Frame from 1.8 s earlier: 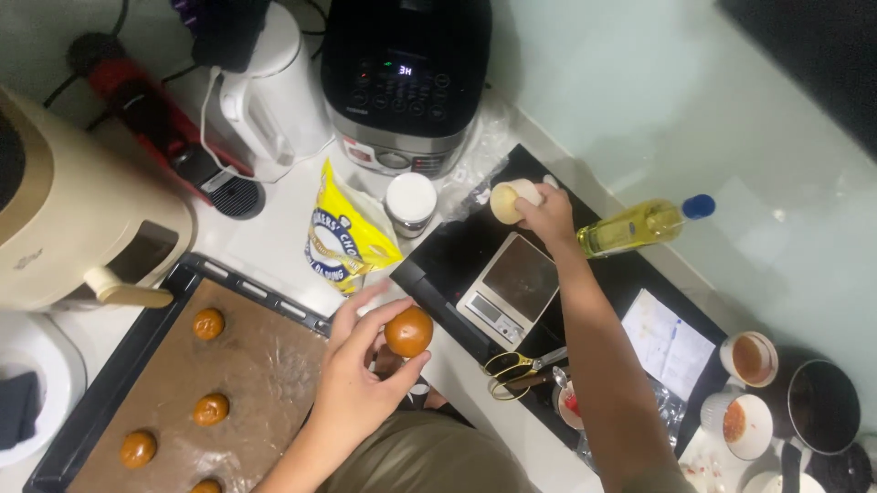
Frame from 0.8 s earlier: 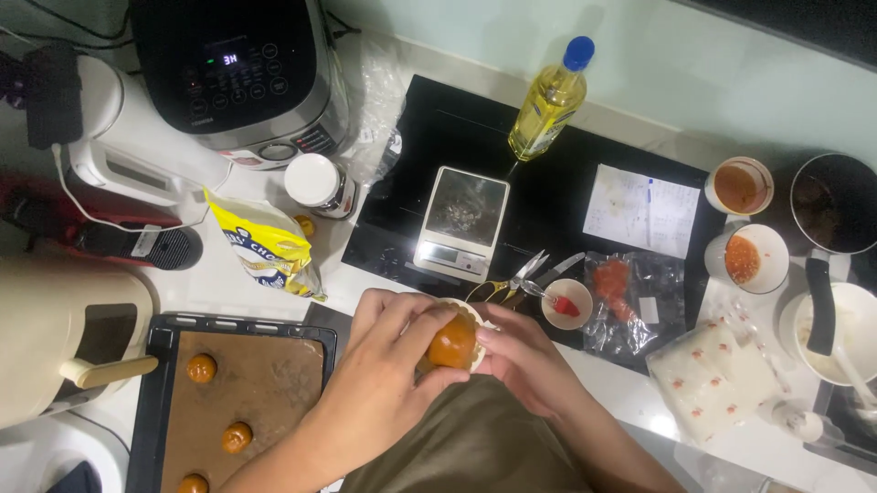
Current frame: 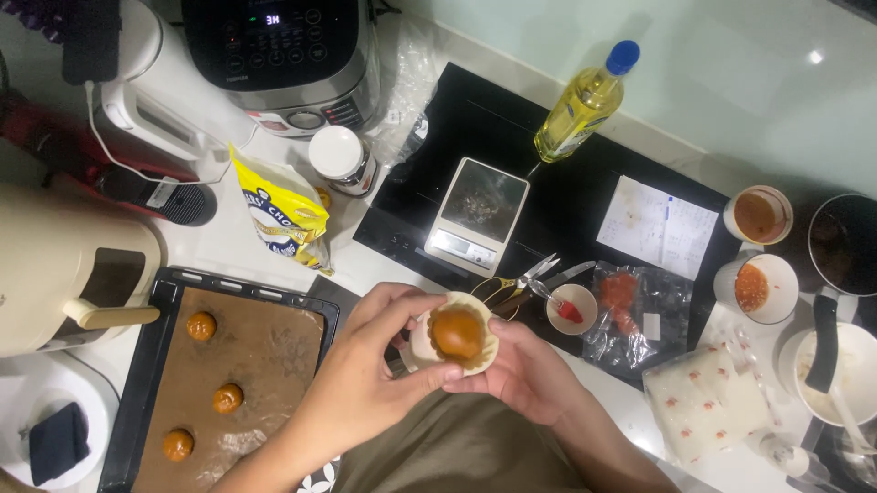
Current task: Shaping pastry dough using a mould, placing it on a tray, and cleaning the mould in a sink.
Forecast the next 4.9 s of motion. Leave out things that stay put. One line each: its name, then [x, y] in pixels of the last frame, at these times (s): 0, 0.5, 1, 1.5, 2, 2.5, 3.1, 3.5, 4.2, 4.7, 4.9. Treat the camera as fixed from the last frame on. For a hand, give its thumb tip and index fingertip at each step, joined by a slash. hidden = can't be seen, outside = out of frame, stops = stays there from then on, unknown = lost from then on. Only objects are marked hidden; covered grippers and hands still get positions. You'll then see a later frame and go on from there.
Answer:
golden brown pastry dough piece: [458, 334] [456, 330] [444, 346] [390, 396] [343, 413] [284, 425] [260, 452] [229, 480] [250, 407] [260, 401] [262, 398]
cream plastic mooncake mould with plunger: [455, 336] [451, 340] [445, 359] [389, 407] [337, 424] [281, 434] [252, 463] [260, 459] [251, 412] [263, 405] [264, 403]
left hand: [454, 373]/[444, 305] [453, 350]/[429, 290] [443, 371]/[427, 328] [389, 419]/[364, 380] [334, 455]/[309, 410] [269, 472]/[250, 419] [219, 475]/[259, 426] [232, 430]/[246, 403] [252, 423]/[229, 400] [256, 409]/[246, 392] [255, 410]/[252, 393]
right hand: [494, 316]/[448, 322] [491, 333]/[461, 312] [459, 353]/[445, 323] [411, 383]/[390, 364] [336, 415]/[335, 390] [274, 424]/[278, 396] [205, 473]/[199, 459] [208, 487]/[209, 459] [244, 410]/[227, 382] [257, 393]/[245, 371] [256, 397]/[245, 373]

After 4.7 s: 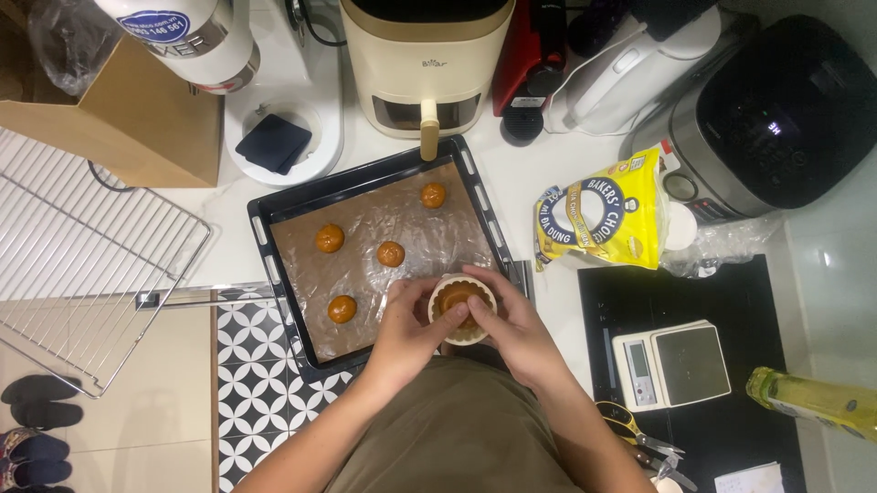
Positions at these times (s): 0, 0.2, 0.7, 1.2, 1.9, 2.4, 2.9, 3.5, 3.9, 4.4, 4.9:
left hand: [464, 310]/[452, 285] [466, 310]/[454, 291] [463, 311]/[455, 293] [460, 308]/[451, 283] [452, 295]/[446, 285] [449, 306]/[446, 276] [468, 338]/[438, 283] [478, 349]/[450, 282] [470, 324]/[453, 285] [473, 320]/[449, 293] [468, 310]/[449, 287]
right hand: [473, 301]/[463, 272] [469, 302]/[463, 273] [466, 302]/[463, 273] [478, 304]/[460, 267] [473, 304]/[461, 270] [463, 323]/[462, 259] [483, 316]/[455, 268] [504, 287]/[461, 265] [522, 289]/[465, 267] stops

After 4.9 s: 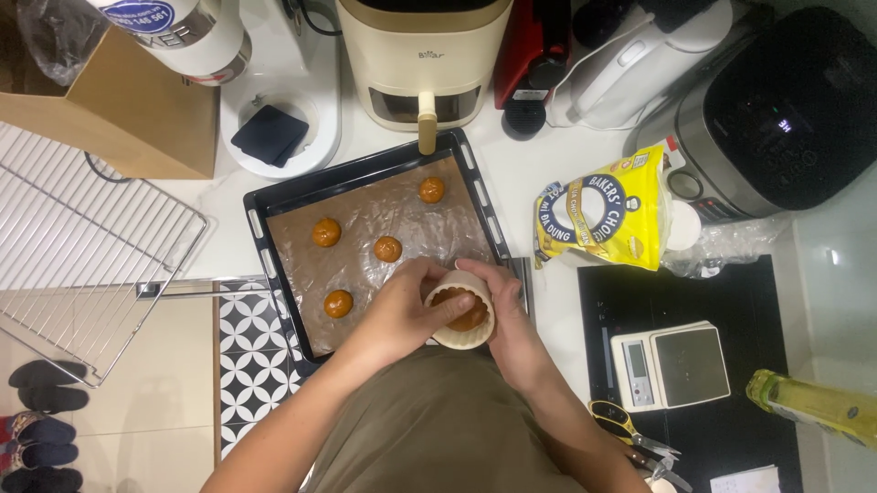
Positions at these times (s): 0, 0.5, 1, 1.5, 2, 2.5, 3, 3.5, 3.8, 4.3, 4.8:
golden brown pastry dough piece: [462, 310] [475, 274] hidden hidden hidden hidden hidden hidden hidden hidden hidden
cream plastic mooncake mould with plunger: [459, 310] [457, 274] [416, 246] [440, 252] [448, 257] hidden hidden hidden hidden [448, 257] [448, 257]
left hand: [468, 305]/[450, 282] [394, 234]/[429, 254] [360, 246]/[369, 245] [438, 257]/[432, 250] [480, 222]/[447, 224] [487, 218]/[457, 220] [475, 218]/[451, 226] [472, 217]/[452, 225] [470, 217]/[451, 225] [472, 208]/[459, 210] [469, 216]/[450, 219]
right hand: [518, 282]/[460, 265] [508, 211]/[448, 234] [486, 231]/[478, 245] [468, 279]/[471, 274] [465, 274]/[471, 272] [461, 262]/[463, 262] [454, 260]/[461, 265] [454, 260]/[461, 264] [463, 269]/[470, 260] [424, 271]/[439, 236] [427, 272]/[440, 240]

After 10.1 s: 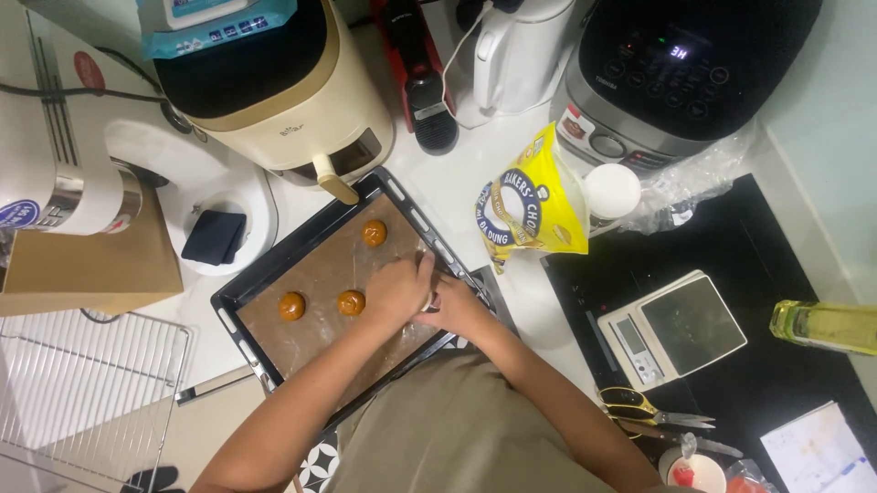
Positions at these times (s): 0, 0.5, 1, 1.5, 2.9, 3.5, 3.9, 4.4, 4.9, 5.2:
cream plastic mooncake mould with plunger: [429, 300] [423, 300] [417, 301] [411, 301] [399, 309] [347, 329] [321, 370] [326, 438] [337, 396] [289, 388]
left hand: [429, 255]/[415, 272] [425, 259]/[413, 265] [425, 261]/[412, 266] [395, 264]/[404, 290] [372, 328]/[384, 310] [297, 362]/[315, 334] [256, 399]/[288, 371] [245, 412]/[279, 384] [265, 421]/[301, 398] [240, 430]/[261, 405]
right hand: [412, 320]/[417, 282] [412, 319]/[417, 278] [414, 322]/[417, 282] [424, 337]/[431, 272] [440, 303]/[454, 293] [456, 307]/[463, 291] [434, 309]/[434, 297] [426, 308]/[423, 298] [431, 323]/[427, 286] [421, 336]/[413, 283]

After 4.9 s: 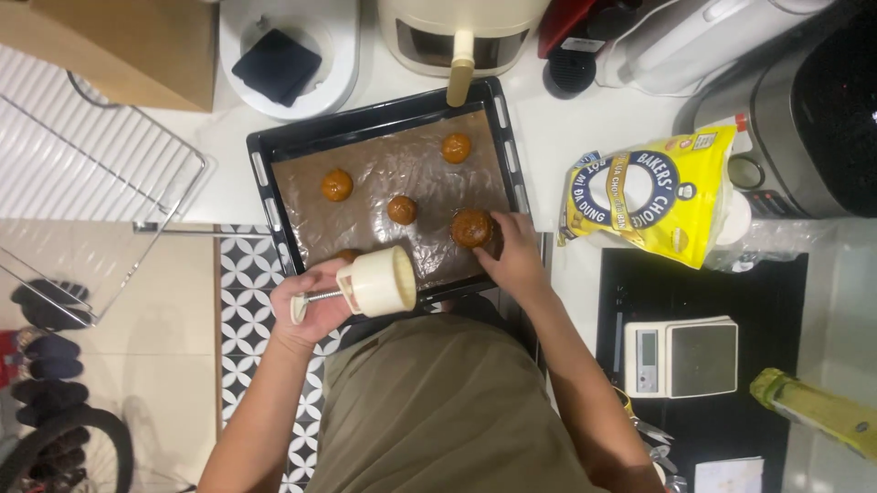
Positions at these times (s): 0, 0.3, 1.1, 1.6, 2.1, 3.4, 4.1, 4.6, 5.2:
golden brown pastry dough piece: [471, 227] [477, 234] [476, 236] [475, 244] [480, 252] [575, 345] [747, 377] [709, 419] [708, 417]
cream plastic mooncake mould with plunger: [378, 282] [334, 255] [289, 220] [334, 153] [395, 149] [429, 182] stops
left hand: [299, 277]/[344, 270] [277, 277]/[302, 259] [276, 227]/[290, 225] [321, 143]/[329, 150] [398, 123]/[388, 144] [544, 376]/[591, 350] [719, 482]/outside [720, 470]/[853, 456] [686, 474]/[792, 415]
right hand: [479, 251]/[495, 214] [466, 259]/[486, 205] [469, 252]/[475, 216] [466, 261]/[474, 218] [478, 264]/[483, 243] [613, 378]/[595, 287] [836, 458]/[756, 327] [726, 474]/[717, 352] [697, 449]/[694, 362]

